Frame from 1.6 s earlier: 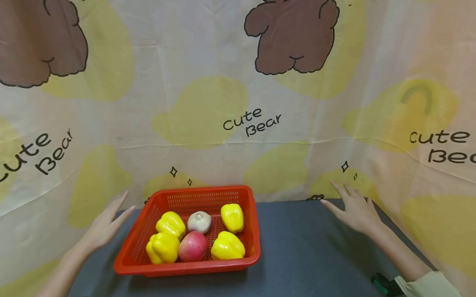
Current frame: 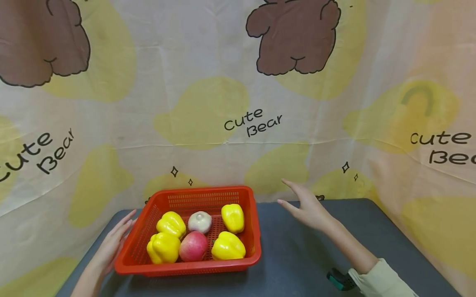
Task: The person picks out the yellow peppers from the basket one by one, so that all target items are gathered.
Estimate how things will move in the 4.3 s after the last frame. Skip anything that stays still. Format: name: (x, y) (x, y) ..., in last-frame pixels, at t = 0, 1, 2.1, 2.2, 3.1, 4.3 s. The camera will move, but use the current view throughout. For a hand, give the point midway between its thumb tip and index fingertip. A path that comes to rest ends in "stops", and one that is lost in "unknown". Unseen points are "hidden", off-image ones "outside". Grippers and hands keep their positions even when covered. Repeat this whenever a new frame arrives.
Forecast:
right hand: (278, 191) (250, 199) (228, 214) (226, 216) (215, 229) (214, 246)

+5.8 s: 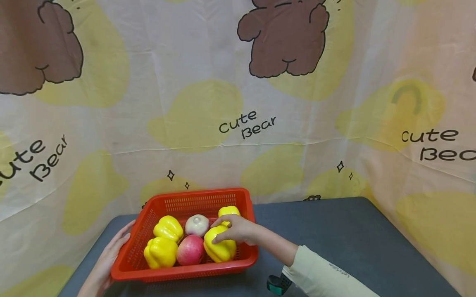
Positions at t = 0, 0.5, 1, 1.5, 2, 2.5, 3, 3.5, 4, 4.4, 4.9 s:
yellow bell pepper: (220, 244) (220, 242) (219, 240) (219, 238) (220, 235) (223, 231) (227, 229) (232, 227) (237, 225) (241, 223) (245, 222)
right hand: (210, 237) (211, 232) (212, 228) (215, 225) (217, 222) (221, 218) (225, 220) (230, 218) (236, 215) (241, 213) (247, 213)

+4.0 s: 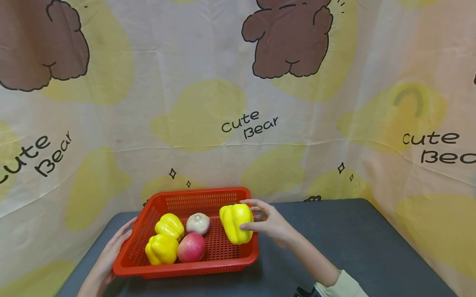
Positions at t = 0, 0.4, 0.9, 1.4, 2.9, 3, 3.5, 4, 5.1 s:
yellow bell pepper: (238, 224) (243, 221) (246, 221) (251, 219) (268, 210) (270, 209) (273, 210) (273, 212) (276, 215)
right hand: (237, 214) (243, 212) (248, 212) (255, 210) (274, 203) (274, 203) (277, 205) (278, 207) (279, 208)

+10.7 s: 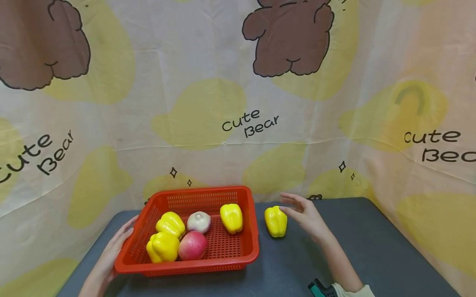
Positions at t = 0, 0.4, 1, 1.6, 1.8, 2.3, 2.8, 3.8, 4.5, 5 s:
right hand: (278, 202) (273, 202) (262, 198) (248, 194) (243, 194) (234, 194) (227, 196) (221, 200) (221, 206) (222, 211)

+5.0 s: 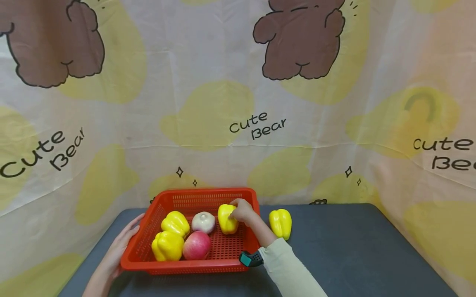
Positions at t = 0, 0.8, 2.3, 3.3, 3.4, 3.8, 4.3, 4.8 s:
yellow bell pepper: (228, 219) (226, 217) (225, 205) (226, 203) (227, 202) (229, 202) (233, 202) (238, 203)
right hand: (227, 212) (224, 210) (222, 198) (226, 195) (227, 195) (229, 194) (233, 194) (240, 195)

